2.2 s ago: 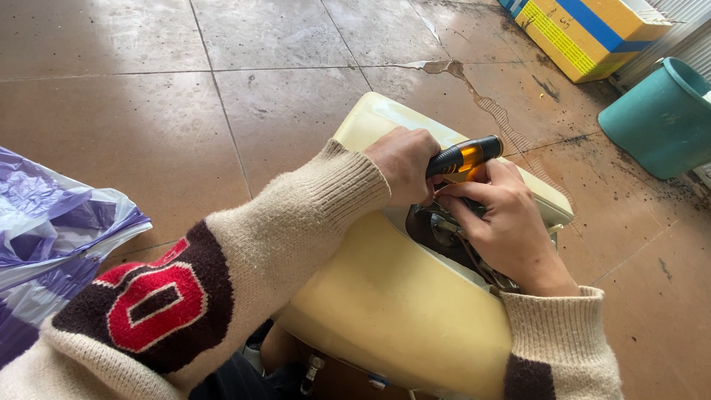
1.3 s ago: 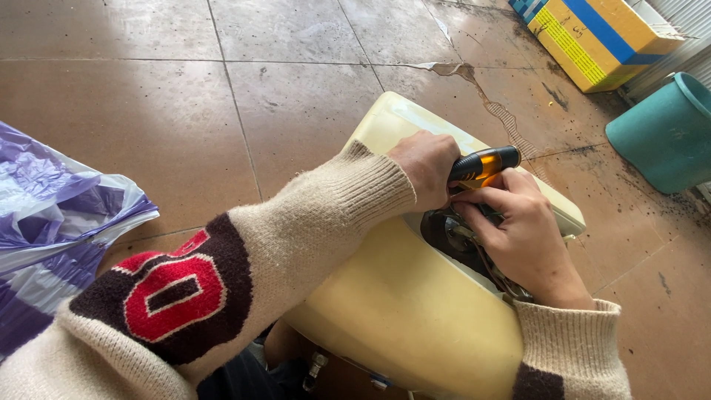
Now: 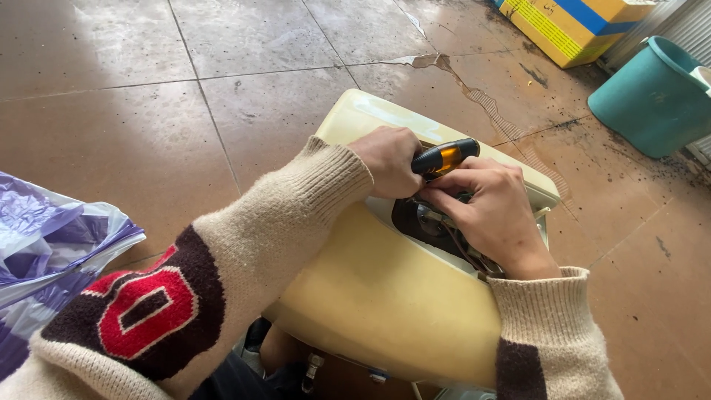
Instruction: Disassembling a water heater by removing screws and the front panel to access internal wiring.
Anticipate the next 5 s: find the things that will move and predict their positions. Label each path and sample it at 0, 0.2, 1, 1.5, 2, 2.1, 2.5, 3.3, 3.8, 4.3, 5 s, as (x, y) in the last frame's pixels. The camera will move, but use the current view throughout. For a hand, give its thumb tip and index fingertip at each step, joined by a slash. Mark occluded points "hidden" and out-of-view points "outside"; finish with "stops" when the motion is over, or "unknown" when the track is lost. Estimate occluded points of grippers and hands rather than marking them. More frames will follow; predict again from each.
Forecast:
left hand: (420, 183)/(414, 182) (419, 184)/(411, 183) (415, 185)/(404, 191) (402, 183)/(412, 185) stops
right hand: (427, 191)/(422, 187) (426, 191)/(423, 189) (442, 212)/(432, 198) (456, 202)/(443, 193) (456, 186)/(443, 191) (454, 190)/(441, 191) (450, 200)/(439, 195) (445, 195)/(438, 179) (432, 200)/(436, 189) (426, 192)/(433, 187) (430, 192)/(429, 184)

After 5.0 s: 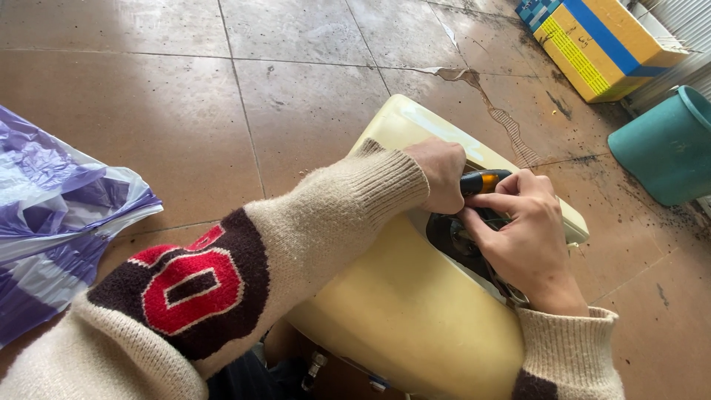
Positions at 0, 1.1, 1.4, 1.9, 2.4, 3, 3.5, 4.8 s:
black and orange screwdriver: (473, 183) (531, 128) (529, 127) (527, 128) (526, 130) (552, 148) (544, 156) (530, 121)
green and yellow ground wire: hidden hidden (492, 217) (495, 219) (495, 217) (528, 218) (528, 218) (475, 218)
left hand: (444, 200)/(438, 200) (551, 149)/(538, 137) (546, 147)/(538, 130) (546, 145)/(531, 140) (541, 149)/(528, 141) (535, 180)/(534, 174) (537, 184)/(524, 175) (573, 125)/(537, 108)
right hand: (464, 214)/(464, 206) (472, 219)/(466, 215) (470, 218)/(465, 213) (471, 218)/(465, 213) (469, 217)/(463, 214) (567, 143)/(607, 65) (550, 142)/(602, 78) (483, 221)/(486, 221)

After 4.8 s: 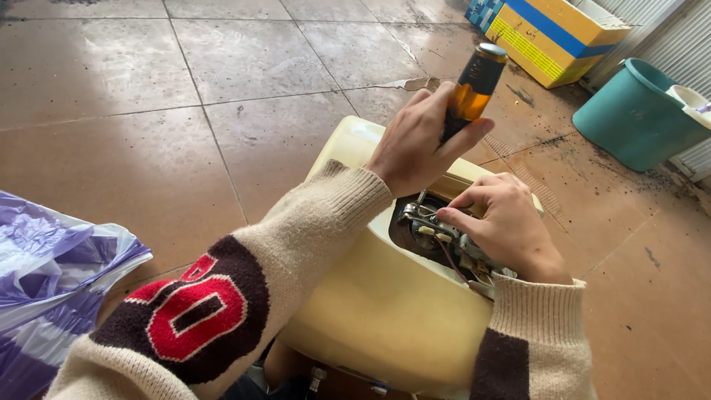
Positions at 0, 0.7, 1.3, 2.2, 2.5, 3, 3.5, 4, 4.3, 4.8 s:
black and orange screwdriver: (458, 122) (466, 125) (473, 131) (494, 154) (495, 153) (490, 163) (478, 158) (481, 152) (468, 150) (486, 164)
green and yellow ground wire: (439, 213) (433, 209) (433, 211) (479, 208) stops
left hand: (491, 121)/(462, 110) (485, 118)/(479, 62) (506, 126)/(495, 71) (470, 220)/(460, 184) (406, 211)/(419, 214) (407, 213)/(422, 216) (403, 215)/(414, 219) (401, 214)/(413, 218) (403, 217)/(414, 218) (402, 220)/(416, 215)
right hand: (445, 214)/(448, 214) (439, 211)/(446, 204) (441, 214)/(449, 212) (499, 117)/(532, 69) (550, 141)/(542, 61) (502, 106)/(558, 98) (461, 123)/(504, 89) (532, 130)/(495, 79) (493, 127)/(485, 91) (513, 130)/(503, 117)

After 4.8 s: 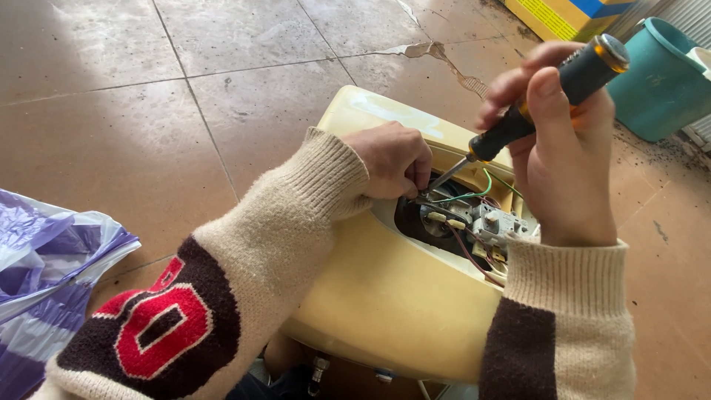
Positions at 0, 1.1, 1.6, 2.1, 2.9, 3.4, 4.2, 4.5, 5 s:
black and orange screwdriver: (505, 130) (531, 79) (503, 103) (510, 99) (484, 116) (463, 121) (477, 88) (456, 100) (448, 89)
green and yellow ground wire: (489, 181) (489, 181) (489, 181) (489, 181) (489, 181) (438, 202) (484, 173) stops
left hand: (403, 196)/(419, 190) outside (613, 72)/(614, 67) (599, 41)/(600, 45) (566, 75)/(570, 77) (548, 51)/(536, 56) (499, 115)/(485, 126) (504, 113)/(487, 123) (495, 91)/(464, 122)
right hand: (544, 84)/(528, 69) (490, 104)/(484, 83) (405, 183)/(415, 192) (415, 171)/(431, 177) (449, 159)/(448, 126) (446, 200)/(443, 193) (569, 172)/(550, 158) (633, 189)/(610, 161) outside/(683, 278)

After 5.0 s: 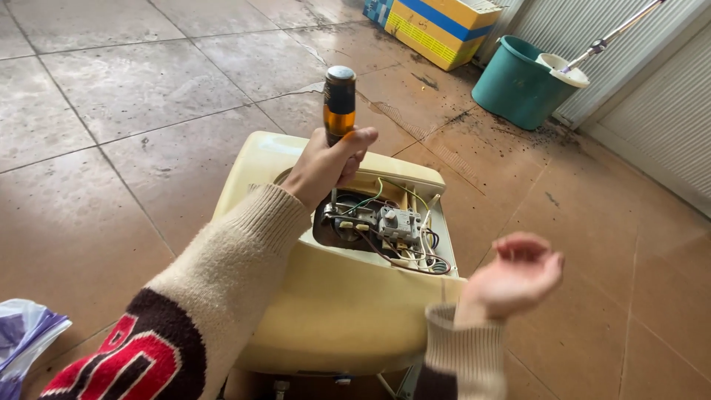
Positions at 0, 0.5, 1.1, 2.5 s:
black and orange screwdriver: (338, 133) (295, 122) (295, 124) (292, 148)
left hand: (371, 131)/(356, 156) (325, 112)/(320, 135) (316, 110)/(315, 138) (276, 110)/(270, 142)
right hand: (563, 252)/(526, 243) (442, 247)/(437, 230) (414, 237)/(407, 213) (450, 227)/(435, 215)

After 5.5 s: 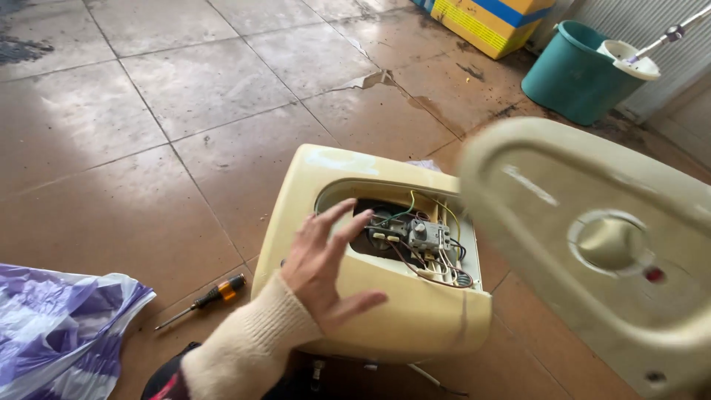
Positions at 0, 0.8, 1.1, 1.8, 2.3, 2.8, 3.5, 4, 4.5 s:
beige water heater front panel with dial: (594, 239) (402, 205) (405, 204) (375, 168) (377, 171) (378, 171) (379, 178) (378, 175) (380, 170)
brown wire: (428, 277) (428, 277) (433, 271) (443, 261) (443, 255) (440, 243) (436, 242) (433, 243) (420, 224)
left hand: (390, 290)/(372, 212) (343, 224)/(324, 175) (351, 236)/(331, 170) (328, 205)/(343, 155) (335, 202)/(344, 157) (342, 202)/(345, 159) (336, 208)/(348, 160) (336, 205)/(343, 160) (334, 200)/(338, 158)
right hand: (695, 266)/(685, 247) (453, 187)/(464, 189) (457, 184)/(466, 197) (454, 280)/(459, 250) (459, 276)/(459, 254) (462, 256)/(464, 246) (454, 253)/(457, 246) (456, 262)/(458, 243) (452, 227)/(465, 247)

